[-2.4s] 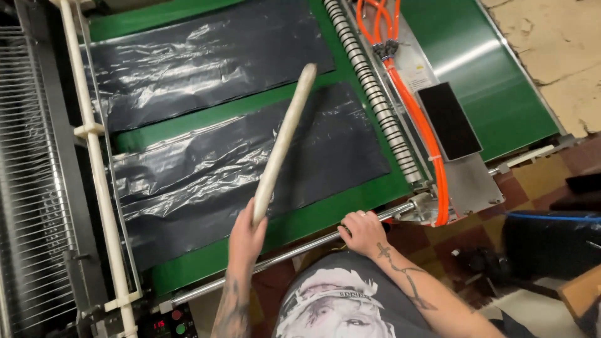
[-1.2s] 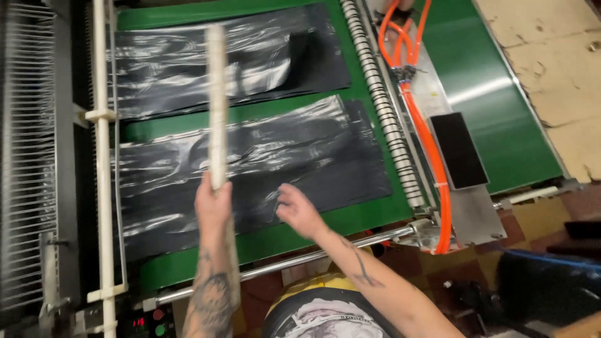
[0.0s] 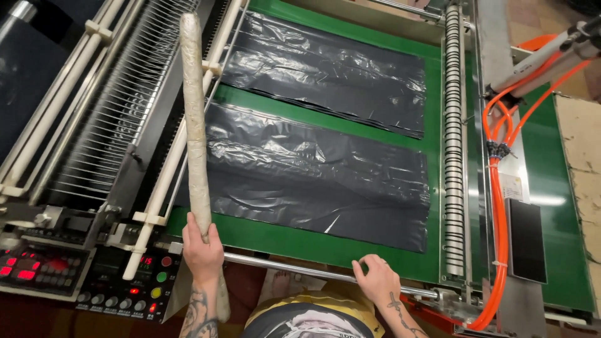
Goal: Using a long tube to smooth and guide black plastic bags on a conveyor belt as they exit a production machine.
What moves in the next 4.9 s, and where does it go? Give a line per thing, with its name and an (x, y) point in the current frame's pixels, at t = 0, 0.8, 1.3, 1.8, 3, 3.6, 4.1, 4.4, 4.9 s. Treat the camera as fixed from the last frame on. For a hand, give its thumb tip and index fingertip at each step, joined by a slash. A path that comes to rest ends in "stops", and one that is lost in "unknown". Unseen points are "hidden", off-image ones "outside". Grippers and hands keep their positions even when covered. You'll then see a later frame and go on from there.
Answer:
long white plastic-wrapped tube: (196, 160) (239, 137) (234, 139) (233, 143) (347, 167) (273, 179) (263, 181) (264, 171) (306, 154)
left hand: (212, 226)/(190, 213) (227, 224)/(210, 207) (225, 224)/(209, 207) (224, 224)/(208, 206) (313, 209)/(309, 188) (241, 249)/(233, 227) (239, 250)/(230, 228) (236, 246)/(226, 226) (299, 186)/(288, 168)
right hand: (354, 262)/(360, 268) (355, 263)/(360, 270) (356, 263)/(361, 271) (356, 263)/(360, 271) (358, 240)/(370, 230) (356, 243)/(368, 235) (355, 244)/(366, 235) (355, 243)/(366, 234) (333, 224)/(340, 209)

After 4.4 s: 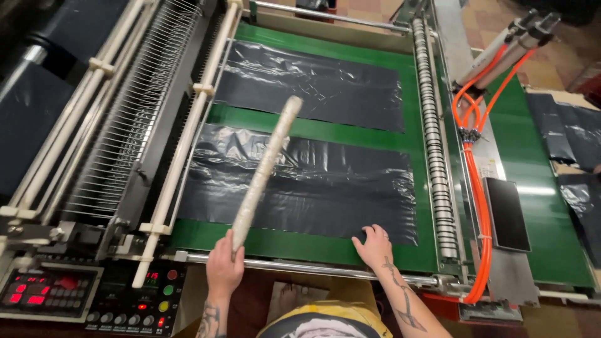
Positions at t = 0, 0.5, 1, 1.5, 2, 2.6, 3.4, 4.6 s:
long white plastic-wrapped tube: (262, 177) (299, 158) (296, 173) (245, 163) (267, 146) (290, 168) (219, 184) (213, 166)
left hand: (241, 249)/(230, 231) (295, 188)/(284, 173) (258, 234)/(254, 214) (226, 237)/(215, 218) (263, 195)/(252, 180) (256, 230)/(252, 210) (230, 230)/(212, 217) (222, 233)/(205, 221)
right hand: (354, 239)/(364, 231) (331, 221)/(336, 207) (356, 248)/(365, 237) (358, 249)/(365, 240) (325, 236)/(322, 223) (368, 253)/(378, 246) (339, 257)/(345, 240) (359, 255)/(373, 243)

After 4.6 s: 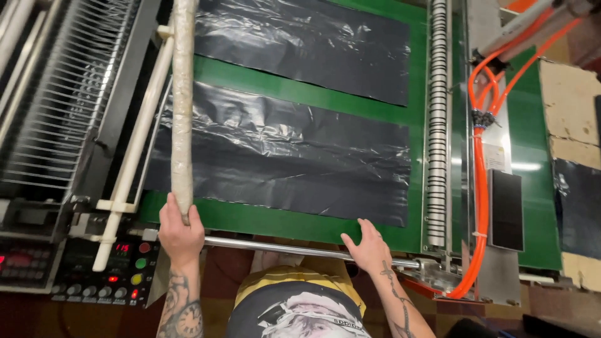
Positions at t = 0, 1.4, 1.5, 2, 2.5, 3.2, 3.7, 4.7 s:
long white plastic-wrapped tube: (182, 131) (198, 140) (186, 140) (164, 132) (338, 149) (148, 128) (190, 119) (174, 136)
left hand: (193, 208)/(174, 195) (194, 214)/(179, 195) (190, 214)/(172, 197) (183, 196)/(160, 182) (330, 160)/(324, 146) (185, 208)/(155, 196) (209, 177)/(183, 159) (192, 208)/(164, 190)
right hand: (342, 235)/(358, 222) (345, 240)/(350, 245) (344, 240)/(350, 247) (322, 240)/(321, 236) (351, 213)/(362, 204) (343, 233)/(351, 227) (313, 237)/(310, 228) (347, 239)/(351, 241)

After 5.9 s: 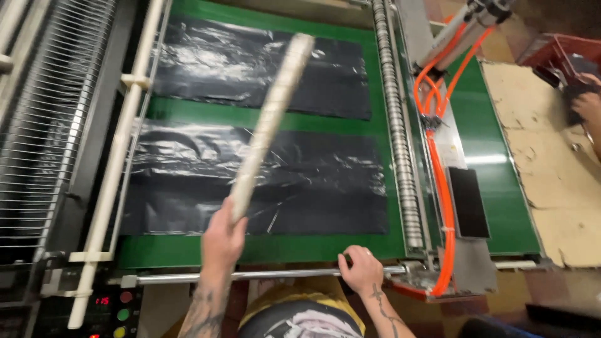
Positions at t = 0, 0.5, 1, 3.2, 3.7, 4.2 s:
long white plastic-wrapped tube: (261, 141) (139, 168) (182, 166) (181, 205) (183, 208) (182, 181)
left hand: (244, 220)/(231, 198) (166, 241)/(140, 231) (196, 208)/(174, 192) (198, 247)/(177, 237) (201, 249)/(180, 239) (198, 251)/(175, 239)
right hand: (341, 256)/(344, 259) (339, 255)/(342, 258) (285, 251)/(279, 236) unknown

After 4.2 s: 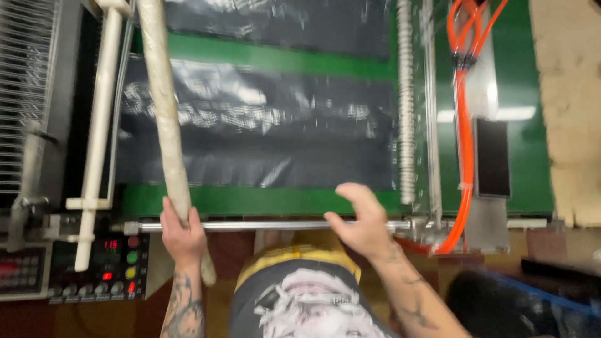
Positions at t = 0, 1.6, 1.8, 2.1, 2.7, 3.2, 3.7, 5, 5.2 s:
long white plastic-wrapped tube: (169, 136) (181, 122) (193, 130) (204, 95) (323, 118) (231, 124) (215, 131) (318, 124) (264, 118)
left hand: (192, 210)/(167, 198) (201, 202)/(180, 187) (205, 201)/(186, 186) (210, 166)/(192, 150) (320, 134)/(315, 120) (213, 198)/(199, 170) (211, 210)/(191, 189) (315, 135)/(315, 122) (246, 173)/(241, 151)

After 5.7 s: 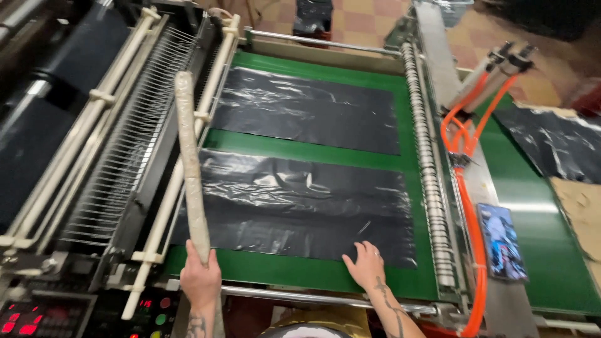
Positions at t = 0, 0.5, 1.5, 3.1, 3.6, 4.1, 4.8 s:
long white plastic-wrapped tube: (193, 192) (245, 184) (218, 177) (201, 174) (223, 189) (354, 210) (243, 214)
left hand: (213, 252)/(188, 241) (250, 211)/(236, 197) (220, 255)/(198, 238) (222, 273)/(202, 260) (236, 247)/(218, 230) (333, 242)/(332, 217) (256, 272)/(235, 258)
right hand: (344, 256)/(356, 243) (319, 260)/(322, 249) (356, 257)/(368, 249) (366, 271)/(373, 265) (322, 280)/(324, 266) (358, 250)/(366, 241) (343, 268)/(348, 256)

